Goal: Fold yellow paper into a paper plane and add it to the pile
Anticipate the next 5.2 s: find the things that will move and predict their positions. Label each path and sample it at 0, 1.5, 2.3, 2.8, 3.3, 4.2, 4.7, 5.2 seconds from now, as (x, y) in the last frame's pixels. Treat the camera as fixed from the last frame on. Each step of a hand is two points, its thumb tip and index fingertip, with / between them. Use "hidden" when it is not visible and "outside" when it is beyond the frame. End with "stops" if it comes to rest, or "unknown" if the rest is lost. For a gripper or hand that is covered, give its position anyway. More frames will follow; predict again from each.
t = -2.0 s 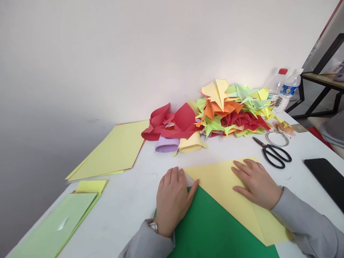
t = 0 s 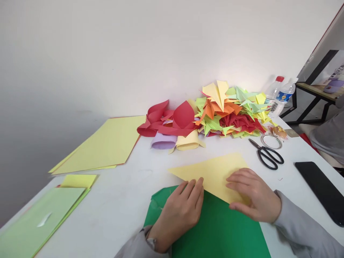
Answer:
folded yellow paper sheet: (226, 181) (201, 165) (213, 172) (220, 174) (228, 170) (235, 163) stops
left hand: (199, 194)/(203, 189) (193, 189)/(203, 185) (203, 202)/(211, 197) (213, 207)/(218, 200) (200, 194)/(208, 188) (171, 171)/(178, 169) (189, 172)/(190, 181) (189, 173)/(192, 177)
right hand: (230, 204)/(226, 189) (239, 173)/(235, 172) (224, 189)/(218, 186) (222, 197)/(218, 199) (230, 188)/(223, 187) (240, 177)/(231, 177) (234, 182)/(226, 182) (230, 183)/(224, 184)

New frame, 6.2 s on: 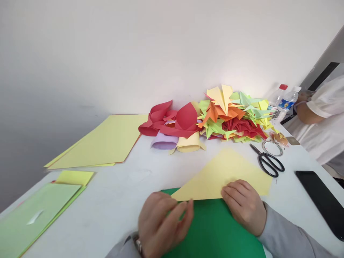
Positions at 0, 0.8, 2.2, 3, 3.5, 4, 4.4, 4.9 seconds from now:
folded yellow paper sheet: (226, 178) (215, 178) (214, 178) (233, 162) (234, 161) (218, 174) (229, 198) (220, 205)
right hand: (227, 195)/(220, 195) (230, 201)/(219, 196) (224, 201)/(217, 201) (242, 177)/(233, 176) (243, 175)/(236, 174) (236, 191)/(232, 188) (249, 168)/(245, 161) (230, 191)/(225, 176)

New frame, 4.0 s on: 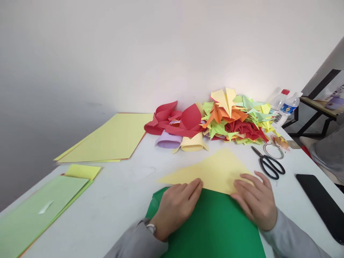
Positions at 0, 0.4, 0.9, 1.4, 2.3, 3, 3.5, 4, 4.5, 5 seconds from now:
folded yellow paper sheet: (220, 173) (231, 197) (222, 203) (225, 204) (227, 195) (228, 180) (213, 156) (209, 162) (208, 166) (193, 181)
left hand: (196, 190)/(203, 185) (185, 178)/(192, 177) (190, 184)/(198, 186) (201, 192)/(204, 184) (211, 196)/(205, 207) (208, 205)/(201, 211) (202, 188)/(201, 196) (218, 193)/(213, 208) (210, 201)/(216, 201) (214, 210)/(219, 209)
right hand: (238, 191)/(234, 187) (250, 169)/(246, 162) (232, 190)/(227, 176) (233, 186)/(231, 173) (244, 173)/(243, 174) (253, 169)/(256, 162) (239, 186)/(250, 166) (225, 206)/(217, 203) (231, 207)/(220, 206) (224, 208)/(218, 209)

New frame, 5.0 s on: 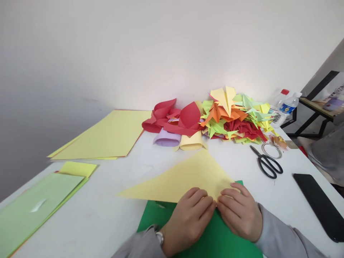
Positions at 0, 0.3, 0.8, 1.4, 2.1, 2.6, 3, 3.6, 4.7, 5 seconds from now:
folded yellow paper sheet: (191, 179) (188, 179) (185, 179) (186, 181) (189, 180) (195, 179) (203, 174) (215, 175) (228, 173) (232, 170)
left hand: (212, 209)/(217, 207) (210, 204)/(215, 205) (206, 199)/(211, 201) (213, 210)/(216, 211) (212, 207)/(213, 212) (211, 207)/(213, 211) (206, 198)/(208, 201) (205, 196)/(208, 199) (202, 193)/(205, 196) (196, 185)/(199, 187)
right hand: (222, 207)/(216, 208) (225, 205)/(220, 206) (231, 200)/(226, 202) (223, 205)/(216, 206) (228, 206)/(218, 206) (228, 206)/(219, 206) (234, 195)/(226, 195) (236, 197)/(226, 194) (234, 196)/(225, 193) (236, 191)/(228, 189)

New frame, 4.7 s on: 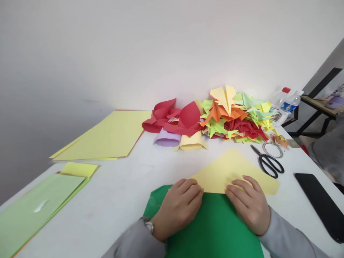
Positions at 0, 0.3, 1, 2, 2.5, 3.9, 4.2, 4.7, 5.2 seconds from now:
folded yellow paper sheet: (228, 173) (232, 170) (236, 168) (238, 167) (239, 167) (236, 167) stops
left hand: (202, 193)/(205, 196) (196, 185)/(199, 187) (184, 175)/(186, 178) (179, 171)/(179, 177) (181, 175)/(184, 177) (180, 174)/(180, 180) (180, 173)/(180, 179) (184, 176)/(190, 175) (173, 175)/(188, 170)
right hand: (234, 196)/(225, 194) (237, 191)/(229, 189) (240, 188)/(230, 186) (242, 186)/(232, 184) stops

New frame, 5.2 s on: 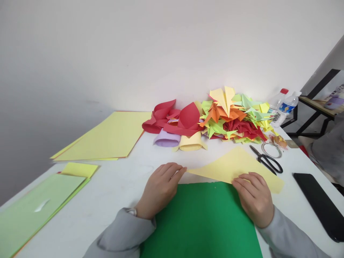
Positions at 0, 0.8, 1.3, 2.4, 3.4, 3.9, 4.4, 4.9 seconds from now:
folded yellow paper sheet: (234, 166) (231, 170) (217, 161) (214, 186) (223, 209) (222, 206) (220, 191) (216, 179)
left hand: (173, 174)/(187, 170) (195, 185)/(201, 180) (176, 174)/(187, 171) (188, 188)/(199, 194) outside/(219, 216) (199, 242)/(212, 222) (193, 206)/(200, 204) (196, 188)/(195, 173)
right hand: (241, 186)/(231, 184) (235, 191)/(227, 189) (238, 182)/(231, 181) (246, 178)/(238, 177) (234, 184)/(229, 177) (233, 186)/(226, 185) (236, 195)/(234, 196) (236, 176)/(240, 184)

